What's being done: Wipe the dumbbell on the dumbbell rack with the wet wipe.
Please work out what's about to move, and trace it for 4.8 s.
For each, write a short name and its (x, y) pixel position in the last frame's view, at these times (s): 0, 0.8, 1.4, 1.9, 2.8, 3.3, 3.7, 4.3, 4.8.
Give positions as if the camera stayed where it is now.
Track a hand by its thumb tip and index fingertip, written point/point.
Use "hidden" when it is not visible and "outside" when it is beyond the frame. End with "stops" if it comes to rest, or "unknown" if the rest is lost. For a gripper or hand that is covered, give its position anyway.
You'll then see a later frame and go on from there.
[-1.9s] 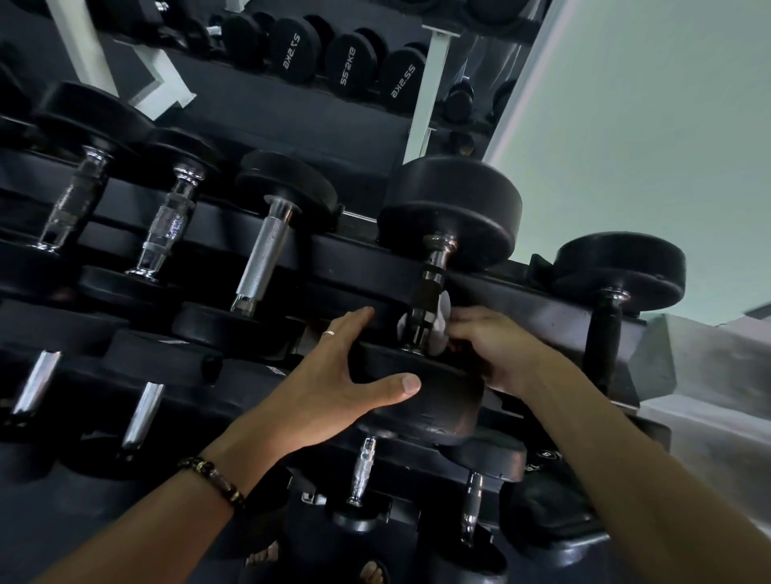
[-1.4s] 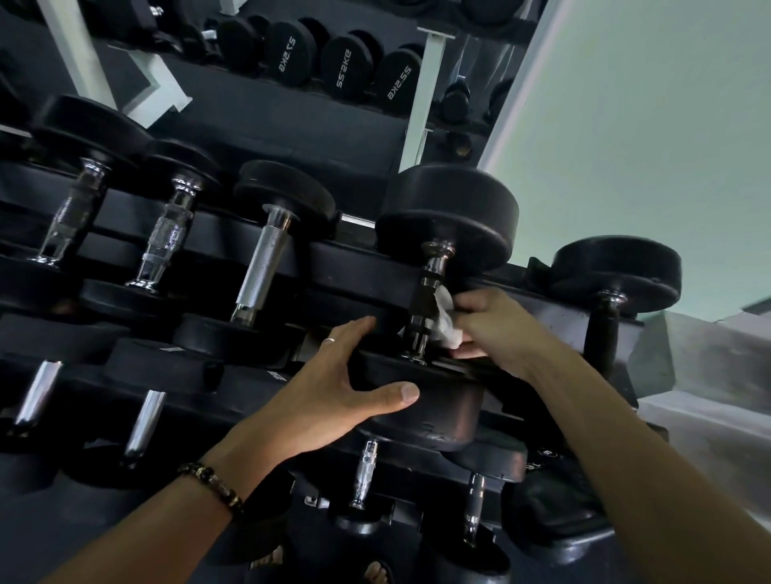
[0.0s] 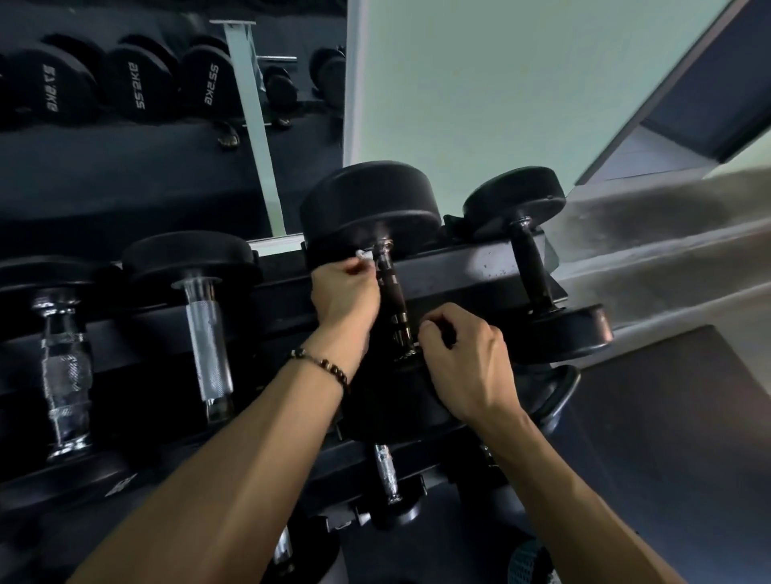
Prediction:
crumpled white wet wipe: (365, 256) (382, 304) (367, 302) (393, 333) (383, 345) (382, 329) (368, 302) (372, 316) (296, 372)
left hand: (370, 258)/(373, 265) (390, 303)/(380, 299) (374, 300)/(379, 298) (397, 338)/(388, 332) (388, 332)/(386, 360) (387, 339)/(395, 333) (372, 313)/(387, 297) (372, 329)/(391, 320) (303, 361)/(294, 353)
right hand: (430, 321)/(417, 331) (432, 322)/(422, 335) (436, 322)/(425, 338) (435, 324)/(428, 335) (443, 333)/(433, 338) (443, 334)/(432, 341) (442, 333)/(431, 342) (443, 334)/(431, 345) (317, 400)/(311, 355)

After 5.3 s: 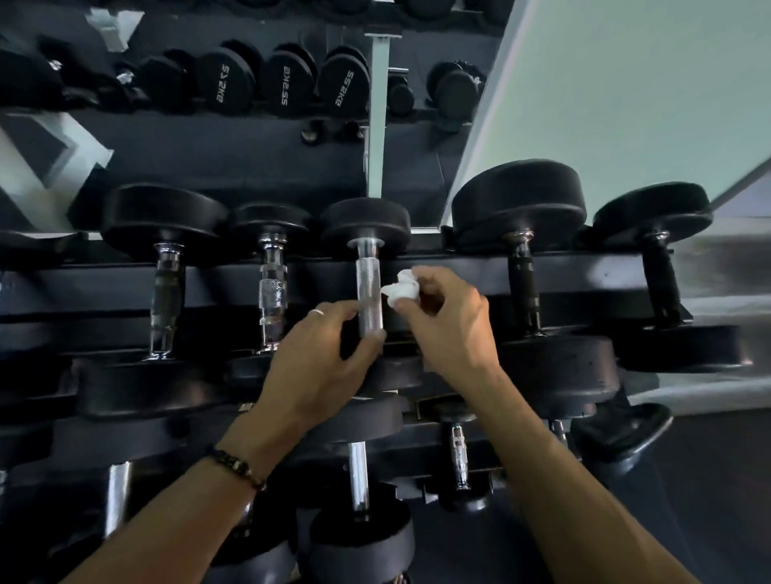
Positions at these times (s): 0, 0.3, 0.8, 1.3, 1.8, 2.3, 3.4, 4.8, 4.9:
crumpled white wet wipe: (401, 288) (374, 272) (370, 254) (370, 307) (372, 338) (380, 314) (385, 292) (383, 324) (379, 335)
left hand: (380, 328)/(365, 304) (361, 358)/(338, 346) (351, 360)/(343, 353) (360, 361)/(340, 349) stops
right hand: (398, 294)/(405, 270) (372, 267)/(373, 267) (369, 253)/(367, 251) (375, 313)/(366, 303) (378, 343)/(373, 340) (381, 319)/(382, 312) (379, 306)/(372, 286) (379, 320)/(376, 334) (379, 334)/(391, 352)

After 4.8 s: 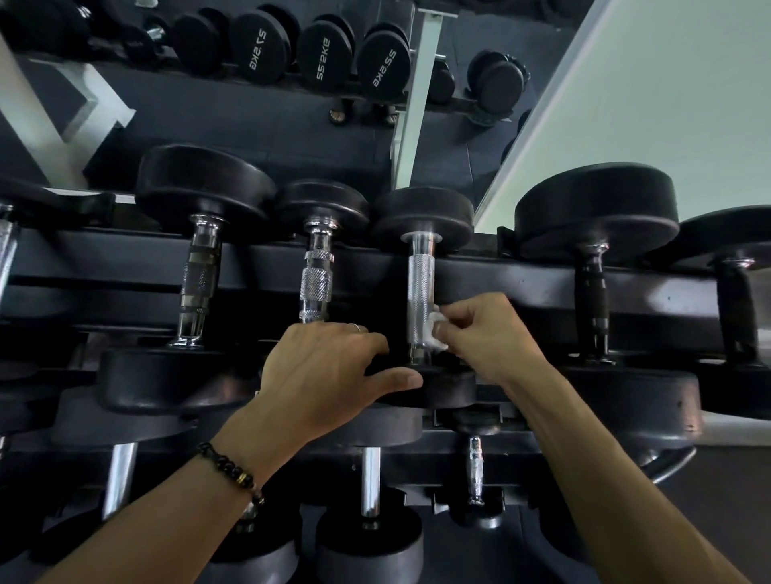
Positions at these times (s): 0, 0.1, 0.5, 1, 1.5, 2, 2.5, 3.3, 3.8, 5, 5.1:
crumpled white wet wipe: (435, 330) (431, 342) (439, 327) (449, 323) (398, 307) (406, 274) (404, 270) (414, 283) (413, 347) (414, 309) (416, 269)
left hand: (423, 378)/(382, 357) (427, 381)/(382, 357) (421, 380)/(380, 358) (429, 372)/(397, 341) (396, 299)/(398, 290) (399, 262)/(407, 272) (409, 252)/(408, 245) (427, 280)/(418, 268) (407, 338)/(413, 331) (428, 309)/(416, 294) (425, 258)/(416, 252)
right hand: (430, 325)/(426, 341) (429, 340)/(444, 363) (431, 335)/(415, 328) (452, 324)/(441, 307) (462, 335)/(456, 317) (443, 341)/(431, 334) (441, 343)/(428, 338) (446, 344)/(433, 340) (440, 347)/(441, 340) (432, 361)/(460, 335) (435, 363)/(459, 335)

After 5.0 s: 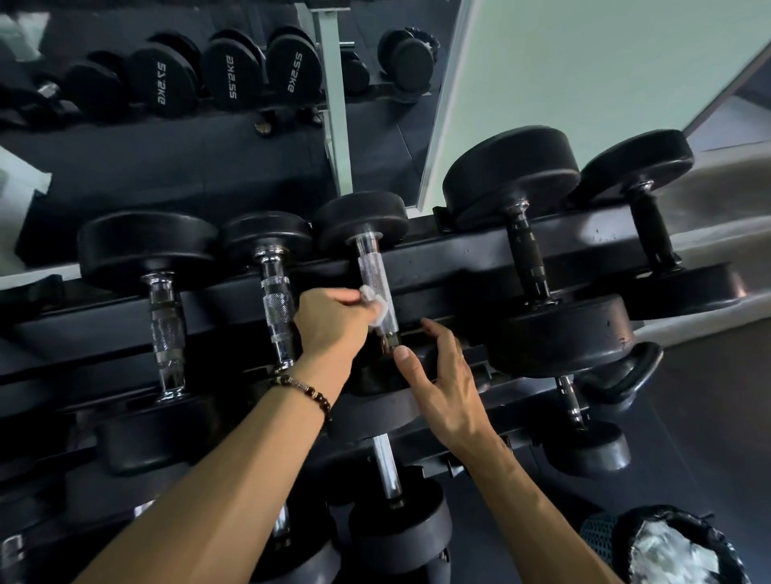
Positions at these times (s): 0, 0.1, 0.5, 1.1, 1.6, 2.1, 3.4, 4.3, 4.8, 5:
crumpled white wet wipe: (373, 305) (366, 268) (356, 259) (367, 294) (366, 321) (370, 326) (360, 274) (312, 347) (274, 303) (271, 311)
left hand: (386, 301)/(372, 291) (371, 257)/(361, 254) (353, 256)/(357, 249) (362, 295)/(388, 293) (359, 334)/(375, 318) (361, 336)/(374, 321) (351, 288)/(360, 265) (302, 359)/(311, 325) (268, 378)/(268, 366) (262, 378)/(265, 380)
right hand: (397, 347)/(420, 316) (400, 348)/(419, 316) (399, 349)/(416, 317) (404, 349)/(414, 317) (402, 347)/(413, 319) (402, 348)/(413, 318) (402, 351)/(408, 320) (313, 338)/(305, 325) (283, 296)/(274, 287) (275, 305)/(271, 301)

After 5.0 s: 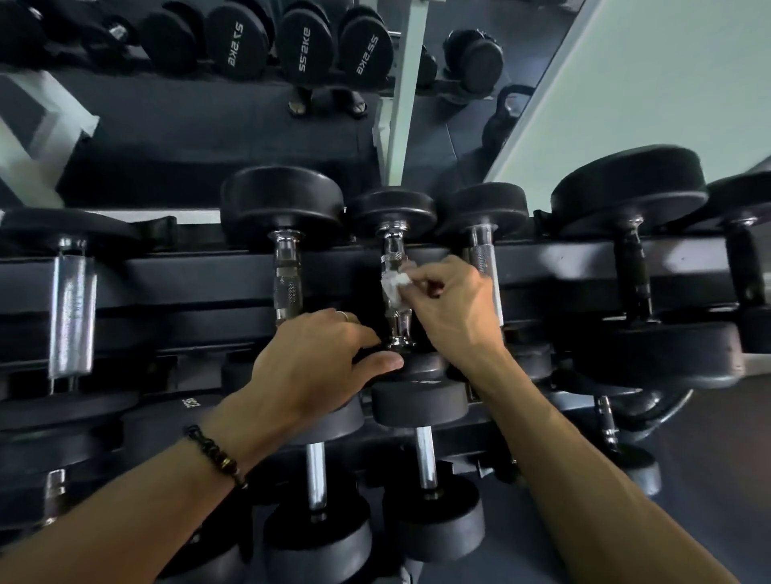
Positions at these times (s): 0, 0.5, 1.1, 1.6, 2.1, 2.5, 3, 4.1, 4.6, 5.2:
crumpled white wet wipe: (394, 287) (401, 290) (402, 264) (399, 267) (405, 327) (410, 310) (407, 255) (414, 316) (415, 293) (417, 289)
right hand: (400, 281)/(396, 277) (410, 288)/(405, 289) (410, 254)/(407, 264) (409, 262)/(410, 267) (411, 324)/(415, 323) (418, 300)/(415, 301) (407, 258)/(405, 261) (418, 329)/(400, 325) (414, 307)/(397, 278) (417, 303)/(398, 277)

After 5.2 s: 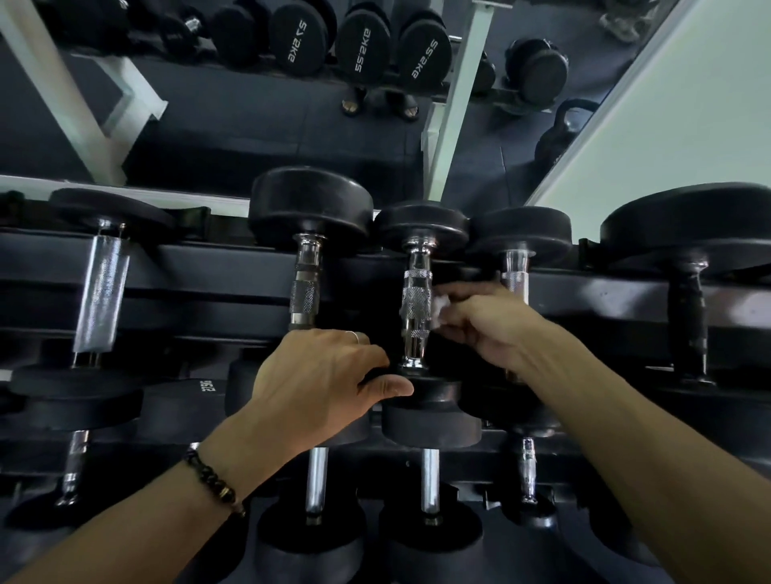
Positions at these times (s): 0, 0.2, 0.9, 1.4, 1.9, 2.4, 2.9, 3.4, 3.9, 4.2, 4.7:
crumpled white wet wipe: (438, 309) (420, 282) (432, 311) (427, 317) (419, 260) (415, 269) (415, 333) (417, 308) (410, 307) (410, 292) (421, 352)
left hand: (417, 375)/(382, 373) (418, 377)/(382, 373) (417, 373)/(374, 379) (425, 330)/(418, 289) (414, 243)/(409, 256) (417, 262)/(420, 270) (421, 341)/(398, 341) (420, 301)/(407, 307) (398, 322)/(405, 311) (406, 294)/(406, 283) (425, 353)/(417, 351)
right hand: (437, 324)/(420, 294) (430, 311)/(411, 286) (437, 333)/(426, 314) (443, 325)/(432, 300) (414, 346)/(426, 349) (397, 380)/(421, 356) (414, 389)/(446, 360) (425, 390)/(449, 352) (423, 388)/(447, 349) (422, 387)/(445, 338) (422, 388)/(445, 341)

